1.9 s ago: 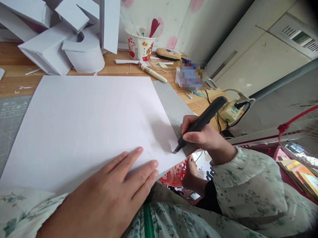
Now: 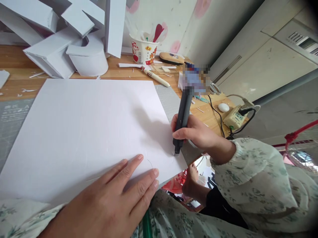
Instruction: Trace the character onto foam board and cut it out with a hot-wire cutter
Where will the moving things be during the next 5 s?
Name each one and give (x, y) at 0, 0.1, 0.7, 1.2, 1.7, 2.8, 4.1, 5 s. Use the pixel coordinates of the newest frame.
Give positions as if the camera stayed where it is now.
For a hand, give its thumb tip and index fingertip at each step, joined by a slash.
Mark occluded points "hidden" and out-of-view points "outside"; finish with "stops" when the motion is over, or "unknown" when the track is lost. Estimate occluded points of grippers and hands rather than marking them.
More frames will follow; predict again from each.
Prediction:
black handheld cutter: (182, 119) (181, 119) (174, 118) (169, 116) (168, 114) (166, 107) (162, 98) (160, 93)
left hand: (145, 208)/(157, 188) (146, 208)/(157, 186) (141, 207)/(157, 187) (141, 204)/(157, 184) (142, 206)/(158, 187) (147, 205)/(159, 184) (151, 205)/(157, 187) (151, 199)/(157, 186)
right hand: (173, 136)/(174, 133) (173, 135)/(173, 132) (167, 127)/(167, 123) (165, 126)/(163, 122) (163, 123)/(162, 120) (162, 115)/(161, 114) (157, 104)/(157, 104) (155, 99)/(155, 100)

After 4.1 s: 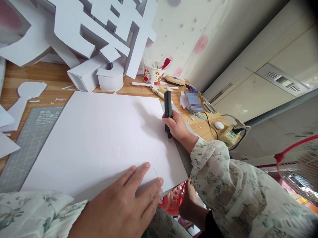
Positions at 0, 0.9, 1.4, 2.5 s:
black handheld cutter: (168, 114) (166, 109) (164, 107) (162, 102)
left hand: (156, 213)/(161, 196) (156, 206)/(162, 195) (154, 205)/(162, 193) (152, 198)/(159, 193)
right hand: (164, 119)/(163, 119) (162, 114)/(162, 114) (160, 111)/(160, 113) (159, 105)/(159, 107)

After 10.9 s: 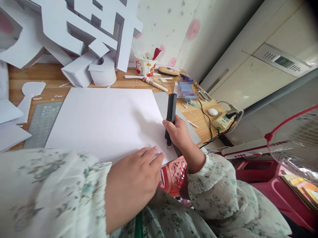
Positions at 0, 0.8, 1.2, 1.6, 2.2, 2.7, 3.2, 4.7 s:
black handheld cutter: (170, 119) (172, 118) (170, 119) (167, 117) (164, 116) (162, 115) (161, 115) (158, 113)
left hand: (155, 173)/(155, 170) (162, 169)/(163, 165) (163, 168)/(163, 166) (162, 172)/(161, 168) (162, 174)/(161, 169) (164, 172)/(162, 170) (164, 172)/(161, 170) (162, 163)/(161, 162)
right hand: (165, 120)/(169, 125) (165, 119)/(169, 124) (164, 121)/(168, 125) (161, 120)/(166, 123) (159, 118)/(164, 121) (158, 117)/(162, 120) (157, 115)/(160, 119) (155, 111)/(156, 115)

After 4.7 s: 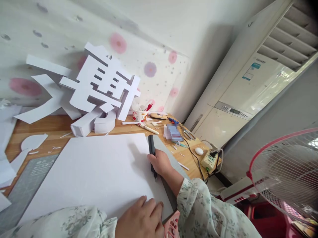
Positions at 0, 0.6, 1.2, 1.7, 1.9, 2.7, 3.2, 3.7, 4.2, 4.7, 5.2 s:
black handheld cutter: (153, 157) (155, 154) (154, 154) (152, 152) (151, 152) (150, 148) (149, 145) (148, 143) (147, 141) (146, 139) (145, 137)
left hand: (159, 225)/(157, 224) outside/(162, 209) (157, 236)/(164, 211) (157, 228)/(164, 209) (157, 226)/(164, 209) (157, 225)/(162, 210) (157, 226)/(164, 210) (156, 228)/(164, 210) (156, 226)/(165, 212) (157, 229)/(164, 215) (165, 229)/(162, 215)
right hand: (150, 155)/(151, 158) (151, 155)/(152, 158) (151, 155)/(152, 159) (149, 153)/(151, 157) (148, 153)/(150, 156) (147, 149)/(149, 153) (146, 146)/(148, 150) (145, 144)/(146, 147) (144, 141)/(146, 144) (144, 139)/(145, 143) (143, 137)/(144, 140)

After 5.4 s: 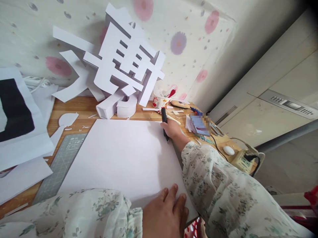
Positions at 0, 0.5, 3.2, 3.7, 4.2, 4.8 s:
black handheld cutter: (165, 124) (164, 121) (161, 111) (162, 110) (162, 110) (165, 107)
left hand: (183, 224)/(182, 211) (182, 214)/(181, 198) unknown
right hand: (163, 124)/(163, 127) (162, 122)/(162, 125) (157, 111)/(160, 114) (158, 112)/(161, 112) (158, 110)/(161, 111) (162, 108)/(162, 110)

